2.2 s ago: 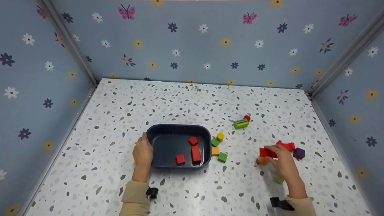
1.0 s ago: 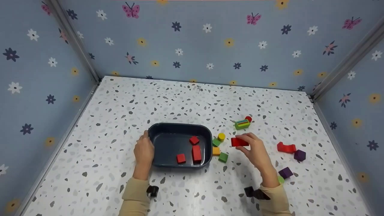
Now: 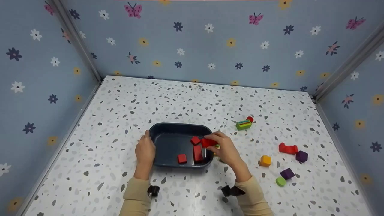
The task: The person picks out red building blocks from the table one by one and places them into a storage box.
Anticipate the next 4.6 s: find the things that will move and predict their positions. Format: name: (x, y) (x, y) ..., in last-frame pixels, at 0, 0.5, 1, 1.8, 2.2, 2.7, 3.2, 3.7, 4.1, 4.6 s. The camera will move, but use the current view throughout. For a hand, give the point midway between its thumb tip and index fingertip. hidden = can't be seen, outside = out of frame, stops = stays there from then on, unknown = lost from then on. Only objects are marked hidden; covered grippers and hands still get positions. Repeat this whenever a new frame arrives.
red rectangular block: (209, 143) (196, 142) (186, 144) (182, 148) (183, 149) (185, 148) (186, 148) (188, 149) stops
right hand: (201, 139) (188, 139) (178, 140) (176, 145) (178, 146) (179, 146) (182, 146) (185, 147) (185, 145) (189, 141)

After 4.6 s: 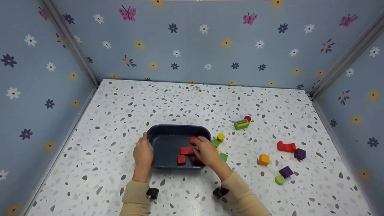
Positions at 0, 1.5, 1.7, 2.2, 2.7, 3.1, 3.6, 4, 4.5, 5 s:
red arch block: (286, 147) (286, 147) (286, 147) (286, 147) (286, 147) (281, 146) (281, 145) (282, 145) (279, 143) (273, 139)
right hand: (187, 142) (239, 142) (247, 142) (266, 139) (277, 137) (277, 138) (276, 143) (276, 145) (275, 143) (268, 137)

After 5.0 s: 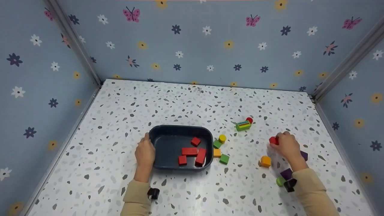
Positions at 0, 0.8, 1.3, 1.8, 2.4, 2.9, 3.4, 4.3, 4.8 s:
red arch block: (275, 141) (259, 133) (247, 132) (232, 131) (216, 132) (202, 134) (193, 136) (184, 141) (183, 142)
right hand: (269, 139) (253, 131) (240, 130) (227, 130) (210, 131) (198, 132) (187, 134) (178, 138) (178, 139)

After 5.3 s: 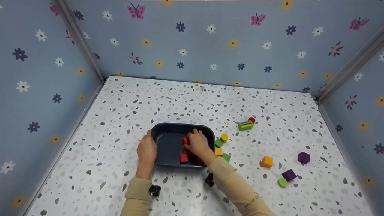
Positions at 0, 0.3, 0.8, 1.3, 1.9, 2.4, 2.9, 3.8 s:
right hand: (182, 138) (182, 139) (187, 136) (194, 134) (208, 136) (225, 137) (241, 133) (252, 122)

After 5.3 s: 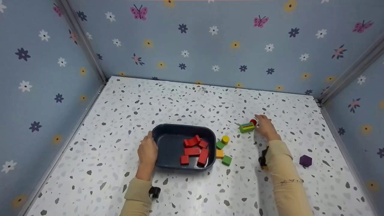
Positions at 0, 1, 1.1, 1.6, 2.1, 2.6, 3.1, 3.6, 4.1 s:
red cylinder block: (253, 122) (254, 124) (254, 124) (256, 127) (256, 134) (249, 135) (234, 139) (219, 141) (201, 144)
right hand: (251, 119) (249, 122) (249, 123) (251, 127) (249, 133) (239, 134) (226, 136) (212, 138) (193, 142)

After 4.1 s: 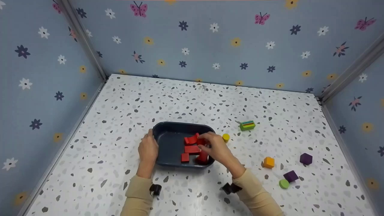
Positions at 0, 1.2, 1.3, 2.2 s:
red cylinder block: (202, 142) (175, 152) stops
right hand: (194, 139) (168, 149) stops

